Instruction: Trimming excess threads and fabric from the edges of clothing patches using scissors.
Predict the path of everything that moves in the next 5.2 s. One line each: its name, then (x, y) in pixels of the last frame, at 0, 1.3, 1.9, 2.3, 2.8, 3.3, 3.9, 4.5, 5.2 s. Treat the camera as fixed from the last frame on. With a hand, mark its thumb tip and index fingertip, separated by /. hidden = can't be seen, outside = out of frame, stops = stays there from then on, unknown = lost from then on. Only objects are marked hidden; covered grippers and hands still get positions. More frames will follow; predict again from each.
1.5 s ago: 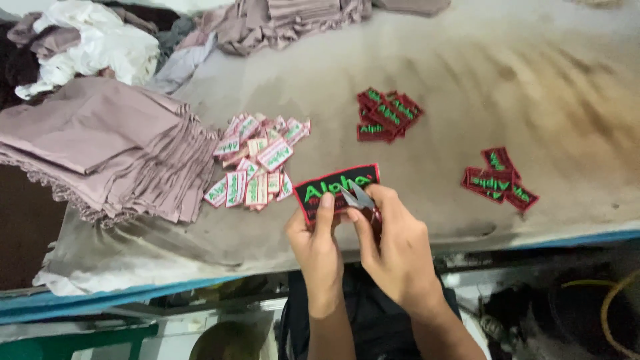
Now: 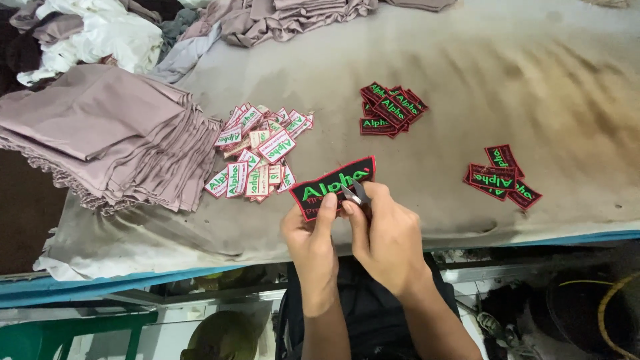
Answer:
left hand: (331, 197)/(338, 203) (335, 197)/(339, 206) (333, 195)/(337, 199) (330, 193)/(333, 194) (328, 195)/(330, 194) (337, 199)/(341, 197) (335, 195)/(333, 190) (333, 197)/(331, 191) (327, 197)/(322, 189)
right hand: (350, 204)/(356, 198) (349, 206)/(349, 201) (350, 203)/(359, 196) (355, 197)/(366, 188) (352, 199)/(363, 189) (359, 201)/(360, 195) (357, 202)/(360, 204) (360, 204)/(363, 207) (362, 204)/(366, 194)

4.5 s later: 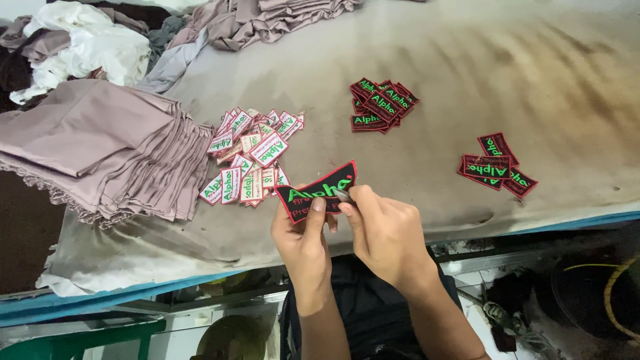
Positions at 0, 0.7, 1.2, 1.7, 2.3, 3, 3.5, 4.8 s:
black Alpha patch with red border: (316, 194) (313, 194) (309, 197) (308, 197) (308, 198) (308, 198) (304, 192) (326, 184)
left hand: (319, 199)/(318, 193) (313, 200)/(309, 192) (327, 206)/(308, 200) (327, 202)/(305, 199) (328, 203)/(302, 192) (328, 206)/(307, 195) (319, 200)/(303, 195) (306, 201)/(317, 204)
right hand: (346, 205)/(350, 208) (348, 204)/(352, 195) (343, 206)/(349, 196) (343, 207)/(347, 197) (341, 207)/(347, 197) (338, 210)/(341, 212) (358, 200)/(358, 204) (334, 212)/(341, 203)

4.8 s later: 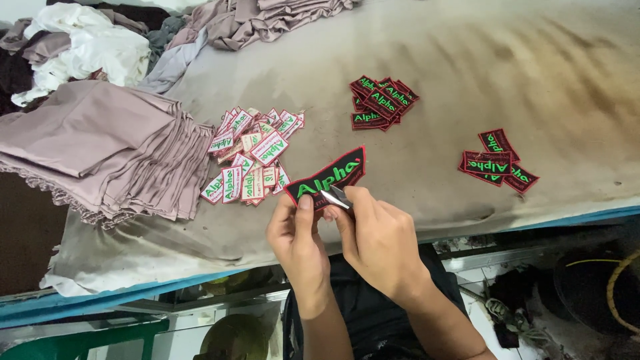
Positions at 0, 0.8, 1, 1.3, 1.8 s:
left hand: (307, 199)/(318, 202) (307, 200)/(315, 190) (306, 201)/(313, 189) (307, 200)/(313, 187) (310, 199)/(320, 188)

